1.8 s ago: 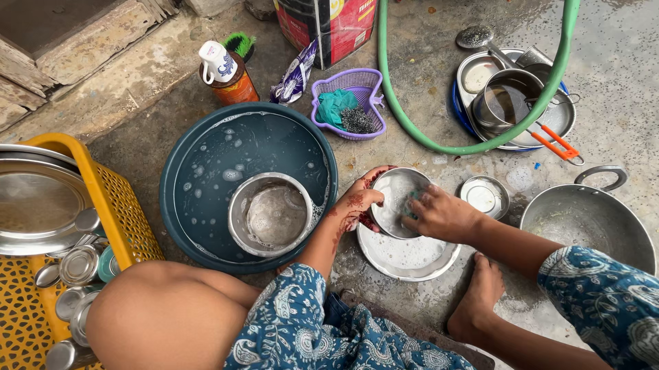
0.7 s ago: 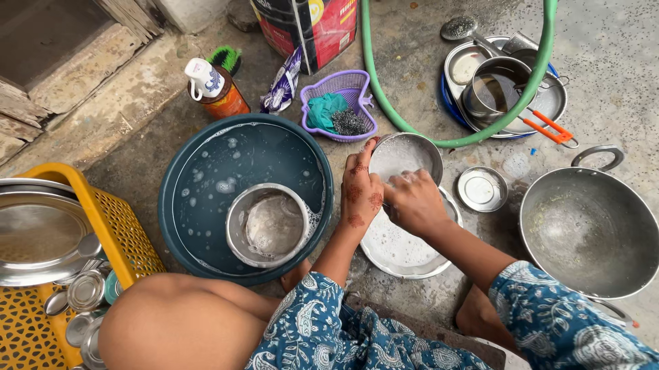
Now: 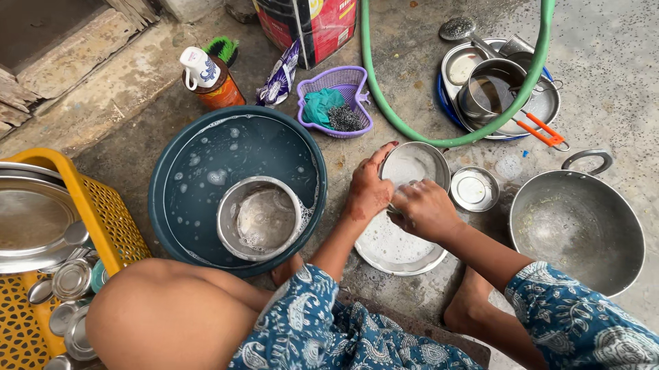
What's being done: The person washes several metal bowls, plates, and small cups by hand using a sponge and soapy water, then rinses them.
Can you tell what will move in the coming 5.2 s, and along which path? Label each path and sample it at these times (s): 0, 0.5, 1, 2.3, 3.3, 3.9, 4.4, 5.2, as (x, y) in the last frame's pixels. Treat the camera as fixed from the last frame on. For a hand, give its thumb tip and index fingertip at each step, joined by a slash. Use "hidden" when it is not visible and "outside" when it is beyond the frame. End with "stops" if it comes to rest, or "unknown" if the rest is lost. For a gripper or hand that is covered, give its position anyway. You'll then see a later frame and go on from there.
small steel bowl: (414, 173) (409, 158) (400, 180) (429, 118) (377, 192) (367, 202) (365, 194) (355, 210)
teal scrubbing cloth: hidden hidden hidden hidden (401, 206) (401, 231) (402, 225) (392, 226)
left hand: (385, 177)/(391, 141) (383, 162)/(381, 129) (374, 169)/(407, 136) (387, 103)/(404, 103) (360, 199)/(363, 192) (344, 206)/(347, 203) (338, 201)/(340, 194) (329, 202)/(338, 203)
right hand: (393, 215)/(398, 205) (396, 202)/(402, 190) (409, 202)/(401, 196) (454, 114)/(436, 118) (384, 216)/(403, 222) (390, 235)/(409, 222) (412, 213)/(414, 215) (371, 253)/(375, 237)

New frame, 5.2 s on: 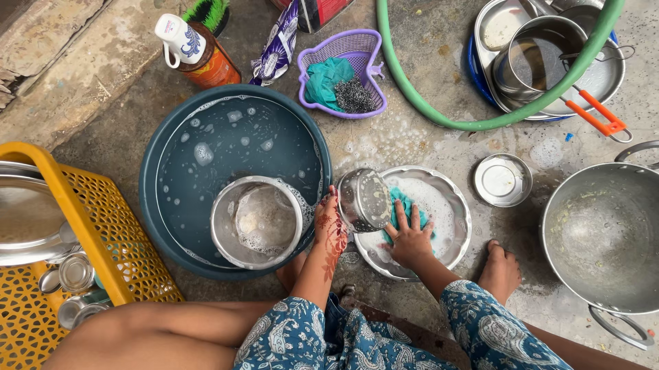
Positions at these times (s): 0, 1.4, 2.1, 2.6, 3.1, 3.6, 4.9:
small steel bowl: (364, 200) (391, 199) (411, 222) (400, 203) (381, 201) (376, 226) (414, 211)
teal scrubbing cloth: (406, 214) (418, 217) (445, 220) (433, 224) (437, 219) (434, 225) (400, 226)
left hand: (333, 193)/(344, 192) (348, 190)/(370, 199) (373, 196)/(376, 200) (390, 202)/(374, 183) (358, 201)/(360, 172) (322, 195)/(369, 191) (381, 219)/(400, 202)
right hand: (382, 245)/(387, 225) (426, 208)/(429, 194) (432, 178)/(415, 186) (448, 183)/(437, 187) (466, 194)/(458, 200) (409, 262)/(412, 237) (404, 190)/(390, 189)

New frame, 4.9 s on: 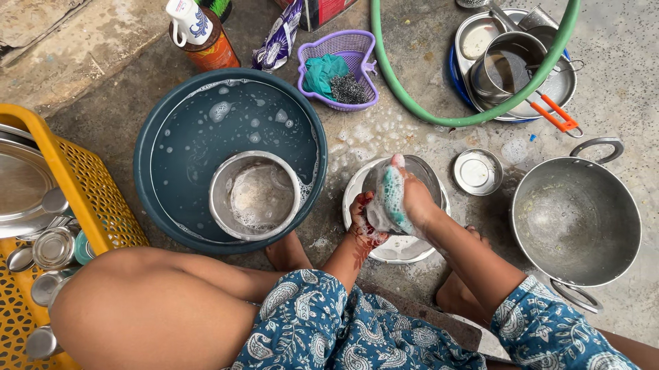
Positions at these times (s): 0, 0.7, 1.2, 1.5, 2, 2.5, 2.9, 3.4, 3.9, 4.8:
small steel bowl: (404, 190) (405, 213) (393, 193) (397, 195) (394, 189) (393, 205) (396, 193) stops
teal scrubbing cloth: (393, 198) (398, 183) hidden hidden hidden (407, 212) (402, 223) (403, 217) (404, 210) hidden
left hand: (375, 196)/(391, 184) (386, 204)/(398, 182) (382, 200)/(388, 171) (400, 213)/(394, 158) (380, 204)/(387, 183) (377, 191)/(400, 183) (370, 185)/(397, 174) (366, 186)/(385, 169) (378, 209)/(391, 161) (369, 186)/(377, 161)
right hand: (400, 164)/(386, 167) (393, 220)/(391, 220) (390, 189)/(391, 177) (410, 166)/(410, 181) (386, 193)/(390, 211) (412, 219)/(392, 212) (414, 222)/(394, 211) (414, 216)/(402, 210) (390, 227)/(386, 196) (388, 208)/(393, 193)

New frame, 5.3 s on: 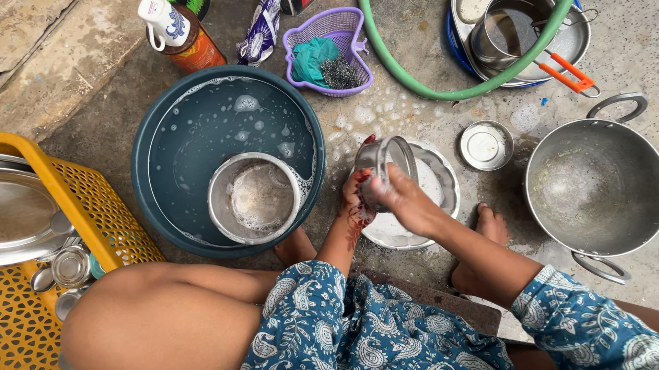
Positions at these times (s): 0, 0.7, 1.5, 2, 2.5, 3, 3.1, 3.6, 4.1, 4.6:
small steel bowl: (385, 172) (392, 187) (399, 187) (324, 120) (261, 122) (192, 84) stops
deep rimmed metal pot: (254, 197) (254, 197) (254, 197) (254, 197) (254, 197) (249, 191) (242, 181) (164, 114) (279, 97) (306, 82)
teal scrubbing cloth: hidden hidden (416, 217) (401, 207) stops
steel wool scrubber: (340, 73) (340, 73) (340, 73) (340, 73) (340, 73) (340, 73) (340, 73) (340, 73) (340, 73) (361, 107)
left hand: (374, 174)/(377, 151) (372, 167)/(389, 174) (371, 169)/(378, 169) (331, 126)/(329, 114) (271, 135)/(252, 119) (221, 182)/(220, 169) (218, 178)/(215, 164) (179, 157)/(180, 162) (247, 117)/(238, 119) (279, 108)/(269, 112)
right hand: (389, 161)/(394, 153) (394, 231)/(386, 190) (433, 179)/(415, 193) (375, 121)/(361, 128) (354, 136)/(340, 142) (354, 145)/(346, 154) (353, 147)/(346, 153) (360, 153)/(356, 153) (355, 90)/(348, 84) (345, 91)/(351, 71)

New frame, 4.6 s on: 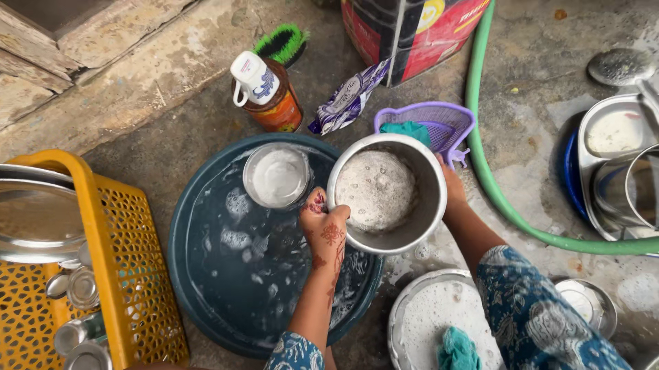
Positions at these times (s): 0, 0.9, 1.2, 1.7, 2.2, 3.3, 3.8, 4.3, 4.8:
deep rimmed metal pot: (386, 193) (417, 256) (429, 269) (425, 273) (430, 287) (479, 345) (422, 291) (420, 331) (432, 316)
teal scrubbing cloth: (458, 349) (458, 349) (455, 337) (439, 308) (432, 321) (471, 297) (470, 326) (444, 329) (444, 329)
steel wool scrubber: (436, 210) (466, 300) (479, 307) stops
left hand: (346, 208)/(332, 211) (383, 259)/(372, 264) (391, 263)/(378, 268) (395, 265)/(383, 270) (403, 278)/(391, 279) (434, 318)/(424, 313) (389, 278)/(373, 279) (388, 315)/(379, 314) (440, 314)/(428, 304)
right hand: (421, 177)/(434, 156) (480, 311)/(475, 299) (424, 352)/(442, 312) (408, 327)/(411, 296) (422, 349)/(413, 317) (469, 322)/(480, 308) (472, 337)/(475, 321) (447, 317)/(449, 290) (495, 334)/(494, 299)

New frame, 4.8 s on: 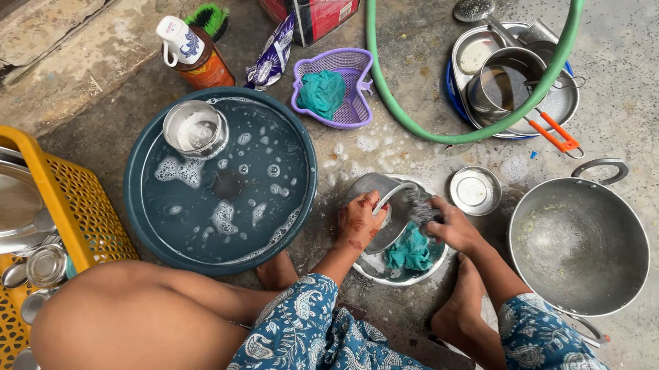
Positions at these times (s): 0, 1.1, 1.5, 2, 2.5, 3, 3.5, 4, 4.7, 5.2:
deep rimmed metal pot: (381, 211) (397, 198) (397, 191) (407, 192) (406, 189) (407, 189) (407, 189) (405, 189) (406, 188) (411, 191)
left hand: (385, 206)/(375, 201) (419, 196)/(420, 190) (419, 194)/(419, 185) (422, 186)/(425, 178) (429, 183)/(428, 178) (437, 187)/(435, 183) (431, 187)/(432, 183) (424, 185)/(426, 179) (423, 185)/(427, 177) (431, 187)/(431, 181)
right hand: (433, 221)/(430, 198) (389, 210)/(393, 193) (372, 207)/(377, 189) (365, 207)/(365, 195) (365, 201)/(363, 194) (370, 207)/(374, 195) (376, 197)/(390, 175) (369, 197)/(375, 186) (368, 189)/(368, 181) (371, 194)/(372, 187)

